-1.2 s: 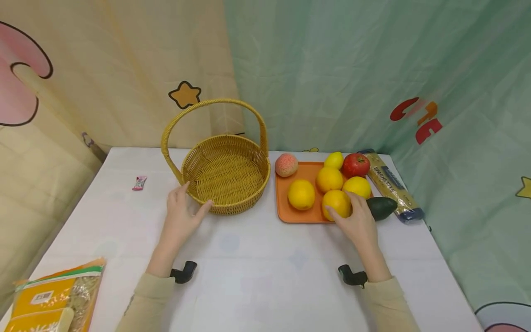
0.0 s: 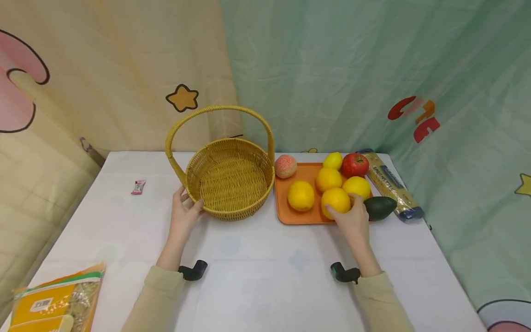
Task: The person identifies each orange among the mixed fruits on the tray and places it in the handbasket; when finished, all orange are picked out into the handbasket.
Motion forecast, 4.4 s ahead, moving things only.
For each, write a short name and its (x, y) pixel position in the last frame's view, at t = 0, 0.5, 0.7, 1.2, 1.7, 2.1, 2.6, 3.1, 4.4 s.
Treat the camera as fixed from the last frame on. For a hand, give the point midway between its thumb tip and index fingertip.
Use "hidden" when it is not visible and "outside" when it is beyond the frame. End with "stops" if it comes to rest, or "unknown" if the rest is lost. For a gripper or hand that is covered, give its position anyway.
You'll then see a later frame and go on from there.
orange: (334, 203) (319, 181) (297, 174) (224, 178) (208, 177) (210, 177) (216, 172) (212, 170) (212, 170)
right hand: (339, 200) (323, 181) (296, 175) (223, 178) (206, 177) (208, 176) (219, 171) (292, 173) (301, 191)

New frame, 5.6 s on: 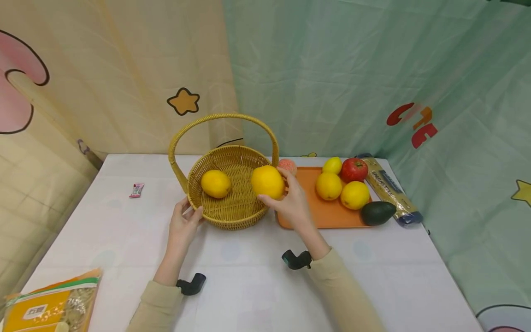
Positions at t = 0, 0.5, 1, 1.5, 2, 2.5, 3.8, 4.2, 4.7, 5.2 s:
orange: (267, 183) (229, 196) (218, 203) stops
orange: (329, 185) (329, 185) (329, 185) (329, 185) (329, 185) (329, 185) (325, 184) (322, 182) (321, 180) (287, 179)
right hand: (267, 182) (227, 195) (216, 203) (215, 204) (224, 194) (275, 178) (324, 172) (319, 178) (317, 177) (283, 175)

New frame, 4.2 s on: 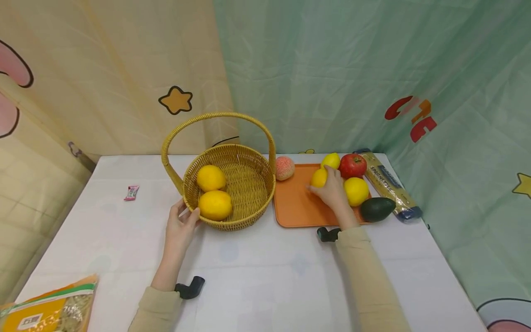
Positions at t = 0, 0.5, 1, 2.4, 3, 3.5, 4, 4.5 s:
orange: (320, 180) (319, 178) (284, 178) (243, 178) stops
right hand: (317, 175) (315, 175) (280, 173) (236, 179) (237, 173) (266, 178) (305, 178) (343, 177)

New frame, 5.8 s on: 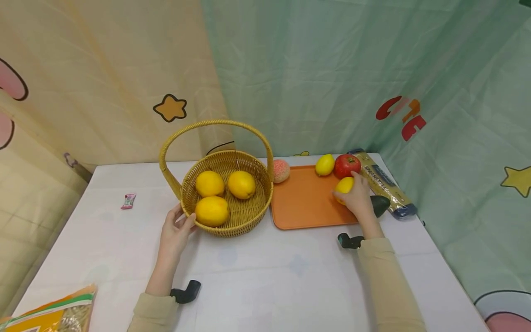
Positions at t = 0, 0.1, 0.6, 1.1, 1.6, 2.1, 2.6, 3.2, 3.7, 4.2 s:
orange: (345, 189) (344, 189) (344, 188) (341, 184) (314, 182) (271, 189) (245, 195) (240, 203) stops
right hand: (343, 182) (343, 183) (342, 186) (338, 180) (311, 179) (265, 188) (239, 193) (232, 203) stops

